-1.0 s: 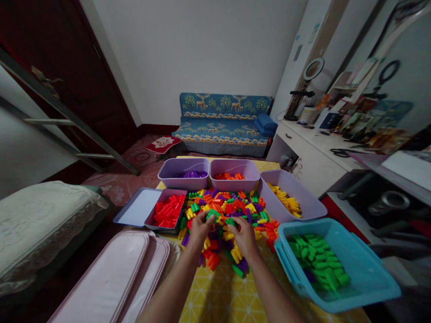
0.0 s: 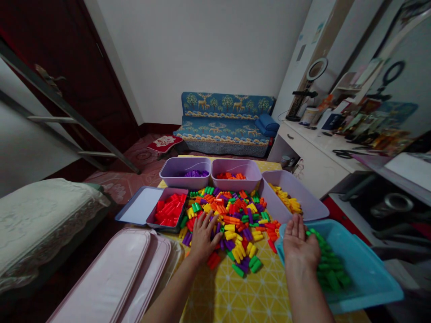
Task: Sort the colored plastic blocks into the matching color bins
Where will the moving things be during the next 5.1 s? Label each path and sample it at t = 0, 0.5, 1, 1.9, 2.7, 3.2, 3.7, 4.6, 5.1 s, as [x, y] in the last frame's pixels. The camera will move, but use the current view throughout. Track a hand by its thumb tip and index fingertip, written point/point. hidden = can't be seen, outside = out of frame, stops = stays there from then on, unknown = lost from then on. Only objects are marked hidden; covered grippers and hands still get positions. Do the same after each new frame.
orange plastic block: hidden hidden [233, 222] [225, 226] [213, 216] [214, 204] [219, 178] hidden hidden
orange plastic block: hidden hidden hidden hidden hidden hidden hidden [222, 215] [212, 208]
left hand: [219, 233]/[218, 216] [220, 233]/[218, 216] [217, 227]/[217, 215] [214, 219]/[216, 216] [214, 219]/[210, 215] [212, 207]/[209, 201] [219, 183]/[215, 177] [224, 222]/[228, 208] [220, 208]/[216, 203]
right hand: [313, 233]/[303, 222] [306, 219]/[295, 217] [236, 223]/[232, 219] [227, 225]/[229, 225] [248, 222]/[251, 213] stops

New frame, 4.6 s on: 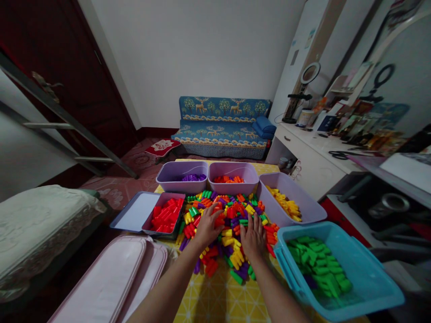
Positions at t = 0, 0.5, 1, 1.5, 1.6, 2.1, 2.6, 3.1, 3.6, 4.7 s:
orange plastic block: [220, 220] [209, 213] [207, 213] [213, 202] [214, 192] hidden hidden hidden hidden hidden
purple plastic block: hidden hidden hidden hidden hidden hidden hidden [209, 221] [198, 194] hidden
left hand: [222, 227]/[225, 212] [217, 213]/[214, 208] [207, 209]/[209, 211] [213, 199]/[212, 198] [212, 192]/[213, 191] [216, 184]/[216, 184] [216, 225]/[219, 222] [213, 226]/[212, 215] [202, 198]/[196, 191] [203, 207]/[201, 199]

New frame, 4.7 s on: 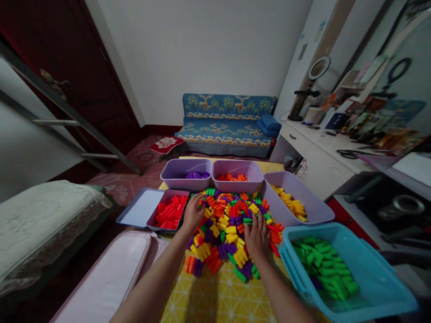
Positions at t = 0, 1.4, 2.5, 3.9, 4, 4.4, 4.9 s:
left hand: [207, 205]/[205, 197] [218, 222]/[215, 212] [217, 232]/[215, 217] [218, 233]/[207, 209] stops
right hand: [248, 224]/[255, 214] [249, 223]/[251, 213] [321, 238]/[298, 221] [225, 205]/[229, 199] [228, 207]/[231, 199] stops

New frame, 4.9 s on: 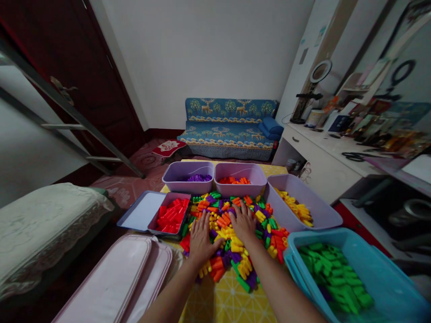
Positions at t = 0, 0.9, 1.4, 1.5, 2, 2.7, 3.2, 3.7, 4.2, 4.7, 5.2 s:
orange plastic block: hidden hidden hidden hidden hidden [220, 216] [235, 193] [238, 183] hidden hidden hidden
left hand: [220, 238]/[210, 213] [221, 239]/[213, 218] [220, 238]/[214, 218] [220, 237]/[214, 218] [216, 223]/[214, 217] [218, 220]/[218, 211] [220, 221]/[219, 211] [221, 220]/[219, 211] [220, 221]/[219, 209] [222, 221]/[220, 208] [204, 239]/[198, 225]
right hand: [232, 213]/[234, 205] [224, 224]/[223, 217] [226, 226]/[224, 216] [226, 226]/[224, 217] [227, 227]/[224, 217] [226, 225]/[225, 218] [238, 189]/[236, 193] [239, 181]/[240, 183] [231, 216]/[230, 209] [232, 222]/[234, 214] [257, 249]/[266, 240]

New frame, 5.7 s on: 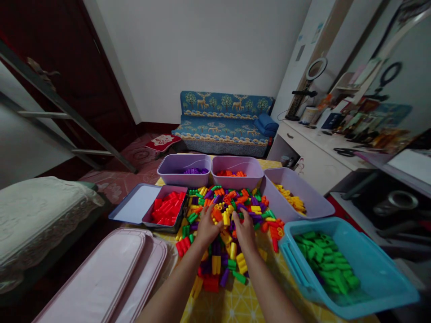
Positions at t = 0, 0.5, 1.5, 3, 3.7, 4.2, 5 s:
pile of mixed colored blocks: [225, 224] [221, 235] [224, 212] [229, 218] stops
left hand: [221, 221]/[215, 204] [184, 285]/[193, 238] [218, 225]/[207, 202] [217, 225]/[218, 219] [216, 217]/[220, 210] [217, 209]/[215, 209] [221, 216]/[219, 216]
right hand: [234, 211]/[239, 207] [245, 276]/[258, 244] [230, 210]/[243, 201] [243, 221]/[243, 221] [243, 221]/[243, 220] [243, 221]/[243, 218] [240, 210]/[236, 214]

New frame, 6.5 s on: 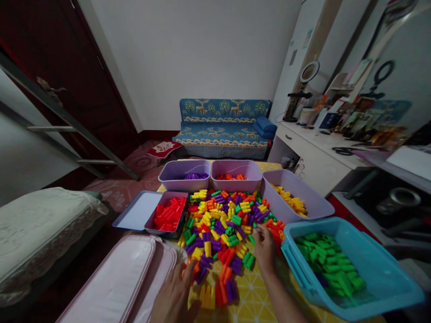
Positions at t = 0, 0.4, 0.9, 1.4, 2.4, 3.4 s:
pile of mixed colored blocks: [224, 227] [223, 229] [224, 220] [225, 222] [224, 217] [228, 220]
left hand: [189, 294]/[196, 262] [202, 310]/[205, 267] [224, 229]/[224, 210] [212, 297]/[219, 280] [223, 241]/[215, 229] [225, 238]/[212, 218]
right hand: [257, 229]/[257, 226] [235, 295]/[243, 259] [231, 227]/[235, 210] [229, 296]/[222, 276] [233, 223]/[227, 215] [281, 192]/[279, 193]

